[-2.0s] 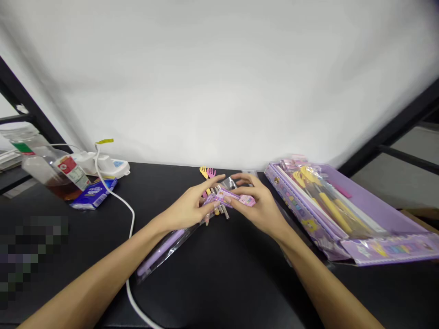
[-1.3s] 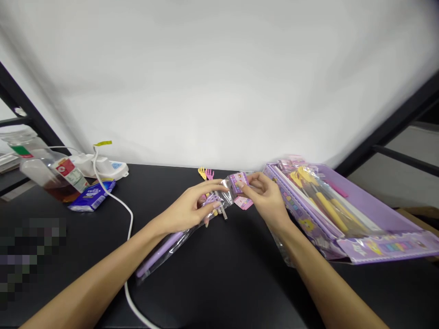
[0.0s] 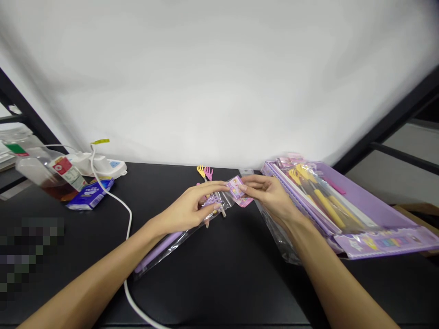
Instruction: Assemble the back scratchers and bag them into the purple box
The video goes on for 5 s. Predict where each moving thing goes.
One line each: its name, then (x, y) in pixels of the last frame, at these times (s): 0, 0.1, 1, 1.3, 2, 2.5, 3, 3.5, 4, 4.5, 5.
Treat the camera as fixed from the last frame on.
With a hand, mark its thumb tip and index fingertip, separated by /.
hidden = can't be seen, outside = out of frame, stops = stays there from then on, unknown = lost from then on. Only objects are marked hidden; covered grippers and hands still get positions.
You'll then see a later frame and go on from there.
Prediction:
bagged purple back scratcher: (178, 237) (178, 237) (178, 234) (186, 226) (258, 182) (327, 197) (331, 201) stops
yellow handle grip: (214, 204) (214, 204) (214, 204) (214, 204) (214, 204) (214, 204) (214, 204) (214, 204) (214, 204) (214, 204) (203, 206)
pink claw on telescopic metal rod: (210, 175) (210, 175) (210, 175) (210, 175) (210, 175) (210, 175) (210, 175) (210, 175) (210, 175) (217, 185) (216, 187)
pink handle grip: hidden hidden hidden hidden (210, 202) (210, 202) (210, 202) (210, 202) (210, 202) (204, 202) (197, 204)
left hand: (221, 205)/(232, 189) (222, 205)/(231, 189) (219, 203)/(223, 188) (216, 203)/(219, 180) (251, 162)/(245, 165) (306, 198)/(308, 187) (300, 196)/(302, 189) (219, 185)/(221, 184) (210, 194)/(212, 194) (205, 195)/(211, 193) (204, 196)/(201, 197)
right hand: (239, 187)/(238, 181) (238, 188)/(238, 182) (228, 188)/(226, 192) (231, 190)/(241, 181) (257, 187)/(267, 186) (330, 195)/(326, 189) (333, 190)/(324, 186) (254, 176)/(250, 175) (245, 189)/(242, 188) (224, 204)/(218, 203) (215, 207)/(211, 204)

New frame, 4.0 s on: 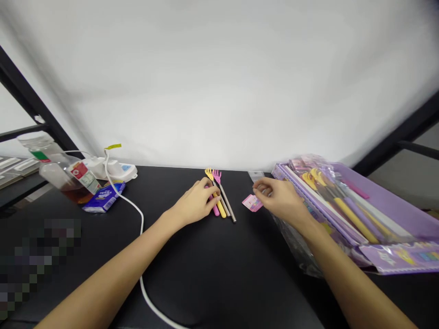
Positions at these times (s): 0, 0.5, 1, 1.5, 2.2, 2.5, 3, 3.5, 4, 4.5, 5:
yellow claw on telescopic metal rod: (217, 188) (217, 188) (217, 188) (214, 199) (247, 178) (248, 178) (251, 175) (272, 175) (289, 184) (292, 186) (288, 194)
yellow handle grip: (221, 208) (221, 208) (212, 211) (201, 197) (215, 208) (217, 206) (220, 204) (222, 191) (227, 190) (229, 187) (232, 195)
pink handle grip: (215, 209) (213, 206) (206, 208) (201, 191) hidden hidden hidden (223, 212) stops
left hand: (219, 198)/(221, 197) (213, 199)/(219, 197) (212, 199)/(210, 200) (198, 203)/(200, 198) (214, 203)/(213, 202) (218, 206)/(219, 203) (221, 204)/(216, 210) (222, 198)/(226, 193) (223, 192)/(230, 188) (224, 191)/(228, 187) (231, 198)/(231, 198)
right hand: (255, 192)/(251, 192) (233, 209)/(226, 207) (224, 211)/(220, 208) (229, 224)/(221, 207) (240, 200)/(239, 186) (242, 200)/(241, 185) (243, 198)/(243, 184) (247, 186)/(255, 182) (269, 164)/(259, 183) (265, 173)/(274, 200) (255, 179)/(265, 206)

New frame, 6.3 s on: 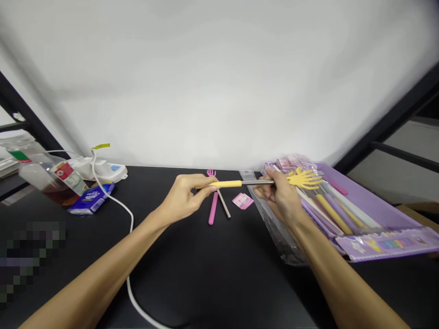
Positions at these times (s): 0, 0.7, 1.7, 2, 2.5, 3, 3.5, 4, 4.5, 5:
yellow claw on telescopic metal rod: (276, 182) (277, 185) (285, 171) (284, 171) (283, 174) (305, 171) (260, 181) (242, 182) (246, 180) (250, 177)
yellow handle grip: (225, 185) (226, 190) (257, 211) (258, 211) (260, 213) (254, 203) (219, 191) (175, 200) (168, 193) (168, 187)
left hand: (218, 186)/(222, 184) (227, 186)/(225, 200) (231, 215)/(236, 206) (232, 214)/(237, 207) (233, 216)/(239, 208) (238, 218)/(244, 208) (216, 194)/(215, 193) (223, 191)/(220, 189) (216, 188)/(213, 183) (206, 183)/(207, 184)
right hand: (264, 165)/(273, 194) (261, 170)/(266, 197) (269, 138)/(281, 174) (267, 141)/(276, 177) (264, 149)/(273, 182) (303, 138)/(299, 179) (253, 164)/(258, 179) (235, 179)/(232, 182) (249, 170)/(244, 177) (262, 163)/(255, 174)

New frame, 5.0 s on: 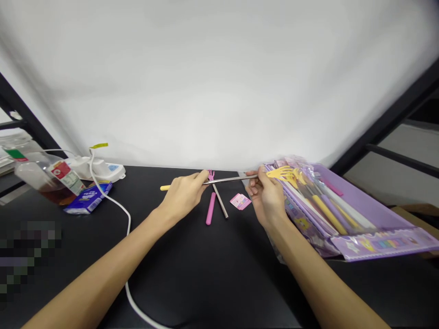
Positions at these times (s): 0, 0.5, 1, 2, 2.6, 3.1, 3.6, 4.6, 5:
yellow claw on telescopic metal rod: (247, 177) (237, 184) (254, 184) (248, 179) (256, 173) (244, 179) (242, 185) (271, 176) (256, 175)
yellow handle grip: (166, 187) (157, 194) (141, 193) (127, 181) (149, 179) (157, 189) (211, 185) (156, 178) (150, 182)
left hand: (204, 184)/(205, 184) (207, 187)/(208, 188) (218, 190)/(216, 184) (204, 183)/(209, 177) (196, 180)/(194, 176) (206, 187)/(206, 179) (210, 189)/(205, 187) (194, 176)/(192, 177) (201, 179)/(204, 179)
right hand: (259, 164)/(252, 175) (250, 168)/(247, 178) (246, 169)/(242, 181) (276, 160)/(268, 175) (304, 158)/(295, 170) (259, 168)/(255, 174) (248, 174)/(253, 192) (323, 157)/(307, 173) (325, 155)/(306, 172)

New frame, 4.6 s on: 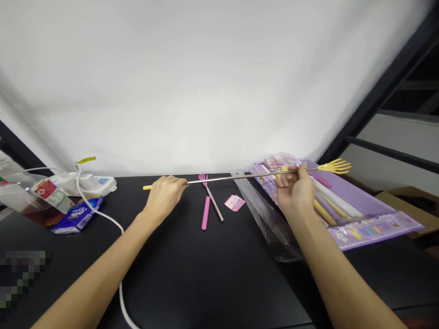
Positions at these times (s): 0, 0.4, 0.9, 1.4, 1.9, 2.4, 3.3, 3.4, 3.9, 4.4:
yellow claw on telescopic metal rod: (261, 175) (246, 175) (261, 174) (266, 174) (236, 177) (231, 185) (213, 178) (219, 180) (226, 183) (204, 169)
yellow handle grip: (148, 187) (141, 192) (138, 190) hidden hidden hidden (177, 225) (178, 228) (189, 222) (202, 215)
clear plastic sleeve bag: (263, 218) (263, 218) (263, 218) (263, 218) (263, 218) (263, 218) (264, 219) (264, 218) (264, 218) (214, 216)
left hand: (186, 182)/(185, 183) (194, 184)/(197, 183) (200, 184)/(201, 183) (194, 186)/(191, 181) (197, 187)/(196, 181) (211, 195)/(209, 192) (208, 190)/(213, 188) (211, 194)/(216, 192) (219, 197)/(221, 199) (207, 181)/(212, 187)
right hand: (307, 152)/(295, 169) (309, 151)/(293, 168) (279, 157)/(266, 174) (309, 155)/(302, 166) (271, 159)/(273, 172) (239, 177)/(244, 185) (258, 199)/(255, 192) (260, 201)/(255, 193) (262, 192)/(257, 191) (210, 192)/(208, 195)

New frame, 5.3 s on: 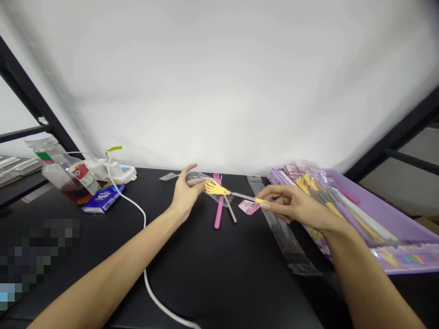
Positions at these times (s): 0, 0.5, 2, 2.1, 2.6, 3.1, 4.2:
yellow claw on telescopic metal rod: (230, 193) (237, 199) (198, 165) (196, 167) (205, 166) (207, 164) (221, 194)
yellow handle grip: (262, 201) (269, 203) (223, 199) (222, 198) (224, 198) (223, 203) (225, 246)
clear plastic sleeve bag: (196, 181) (195, 180) (209, 180) (208, 182) (212, 180) (211, 175) (232, 232)
left hand: (213, 181)/(197, 165) (212, 180)/(198, 167) (235, 195)/(228, 178) (234, 194)/(226, 176) (235, 199)/(233, 189) (235, 222)/(234, 194) (230, 206)/(222, 176)
right hand: (258, 204)/(255, 203) (265, 206)/(262, 204) (231, 212)/(246, 204) (234, 209)/(245, 204) (234, 209)/(232, 209) (228, 213)/(235, 211) (249, 206)/(252, 203)

